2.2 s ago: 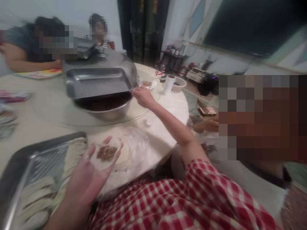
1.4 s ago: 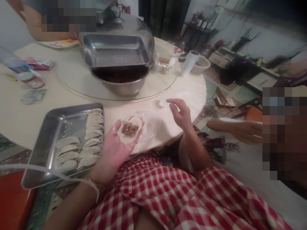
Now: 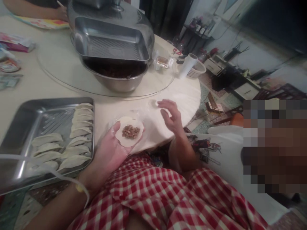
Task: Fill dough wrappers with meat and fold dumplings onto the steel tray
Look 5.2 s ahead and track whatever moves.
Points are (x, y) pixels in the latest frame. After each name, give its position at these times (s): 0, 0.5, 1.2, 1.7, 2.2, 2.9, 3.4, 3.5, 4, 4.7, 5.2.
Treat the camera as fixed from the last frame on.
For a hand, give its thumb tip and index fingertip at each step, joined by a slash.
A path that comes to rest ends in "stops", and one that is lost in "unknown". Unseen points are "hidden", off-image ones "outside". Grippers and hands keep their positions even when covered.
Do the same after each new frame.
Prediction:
round dough wrapper with meat filling (dumpling): (130, 132) (131, 132) (125, 129) (120, 127) (119, 124) (116, 122) (114, 120) (115, 120) (122, 123) (122, 126) (130, 135)
right hand: (162, 110)/(157, 108) (161, 96)/(159, 94) (155, 120)/(141, 111) (150, 135)/(134, 123) (132, 160)/(123, 149) (158, 98)/(160, 93) (157, 112)/(150, 104) (145, 129)/(136, 121) (123, 158)/(114, 150) (117, 165)/(105, 148) (102, 113)/(102, 122)

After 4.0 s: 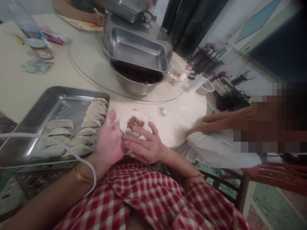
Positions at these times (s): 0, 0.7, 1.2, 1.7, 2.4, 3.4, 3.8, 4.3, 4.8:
round dough wrapper with meat filling (dumpling): (135, 123) (134, 125) (140, 135) (139, 134) (142, 136) (138, 133) (132, 129) (131, 128) (129, 126)
left hand: (117, 113)/(136, 107) (115, 114)/(137, 111) (125, 116)/(142, 115) (121, 114)/(143, 115) (123, 113)/(149, 122) (121, 110)/(144, 117) (120, 112)/(136, 114) (135, 135)/(129, 109) (134, 123)/(133, 115)
right hand: (129, 156)/(123, 147) (125, 161)/(117, 143) (128, 110)/(121, 118) (132, 107)/(119, 107) (156, 116)/(134, 116) (169, 119)/(156, 108) (146, 139)/(144, 132) (153, 131)/(148, 125) (150, 134)/(145, 128)

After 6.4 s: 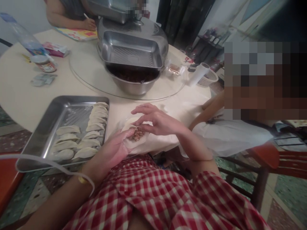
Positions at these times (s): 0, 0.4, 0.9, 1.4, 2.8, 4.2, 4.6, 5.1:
round dough wrapper with meat filling (dumpling): (136, 134) (135, 134) (127, 125) (130, 129) (135, 142) (131, 131) stops
left hand: (138, 129)/(140, 126) (136, 127)/(138, 121) (121, 114)/(133, 112) (128, 119)/(139, 114) (137, 130)/(142, 127) (132, 128)/(130, 123) (127, 130)/(127, 128) (130, 134)/(129, 133)
right hand: (138, 128)/(136, 128) (132, 121)/(133, 126) (141, 135)/(136, 131) (140, 141)/(134, 141) unknown

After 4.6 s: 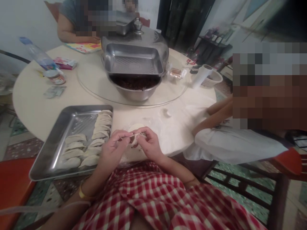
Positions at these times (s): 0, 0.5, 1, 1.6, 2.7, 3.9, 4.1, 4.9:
round dough wrapper with meat filling (dumpling): (134, 139) (133, 138) (131, 140) (134, 148) (136, 148) (135, 141) (134, 140) (132, 143)
left hand: (129, 138)/(130, 136) (133, 142)/(132, 141) (130, 143)/(129, 141) (134, 149)/(129, 150) (133, 148)/(132, 151) (131, 140)/(132, 139) (131, 140)/(133, 140) (129, 139)/(129, 139)
right hand: (135, 135)/(134, 134) (139, 134)/(135, 133) (134, 136)/(133, 137) (138, 145)/(134, 144) (142, 143)/(138, 143) (138, 136)/(135, 135) (137, 135)/(134, 134) (133, 141)/(130, 139)

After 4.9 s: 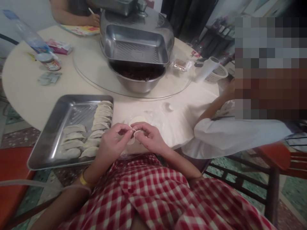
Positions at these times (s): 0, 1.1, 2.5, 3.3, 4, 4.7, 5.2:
round dough wrapper with meat filling (dumpling): (134, 135) (133, 132) (131, 131) (130, 128) (131, 129) (129, 129) (127, 133)
left hand: (131, 131)/(130, 131) (129, 133)/(131, 131) (129, 131)/(129, 131) (126, 132)/(126, 124) (126, 132)/(126, 133) (129, 132)/(129, 124) (133, 132)/(135, 125)
right hand: (135, 133)/(132, 132) (136, 130)/(132, 132) (134, 129)/(130, 129) (135, 127)/(132, 124) (135, 128)/(133, 126) (134, 131)/(131, 125) (132, 128)/(126, 120)

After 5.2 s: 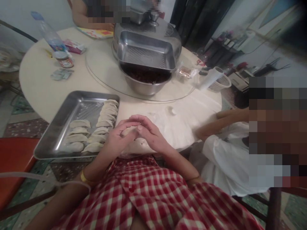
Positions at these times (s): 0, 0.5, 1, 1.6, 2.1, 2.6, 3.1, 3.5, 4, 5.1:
round dough wrapper with meat filling (dumpling): (131, 131) (136, 132) (139, 134) (138, 134) (137, 135) (135, 133) (136, 132) (138, 134) stops
left hand: (137, 131)/(139, 125) (133, 128)/(131, 128) (135, 132)/(134, 131) (138, 136)/(137, 131) (135, 134)/(134, 133) (137, 133)/(136, 132) (136, 132)/(134, 131) (137, 133)/(137, 131) (140, 134)/(141, 134) (142, 134)/(142, 134)
right hand: (137, 126)/(132, 119) (145, 129)/(142, 124) (147, 131)/(142, 131) (147, 131)/(144, 131) (149, 136)/(144, 135) (146, 138)/(140, 136) (148, 138)/(142, 134) (149, 133)/(146, 130) (148, 132)/(146, 132) (146, 132)/(147, 132)

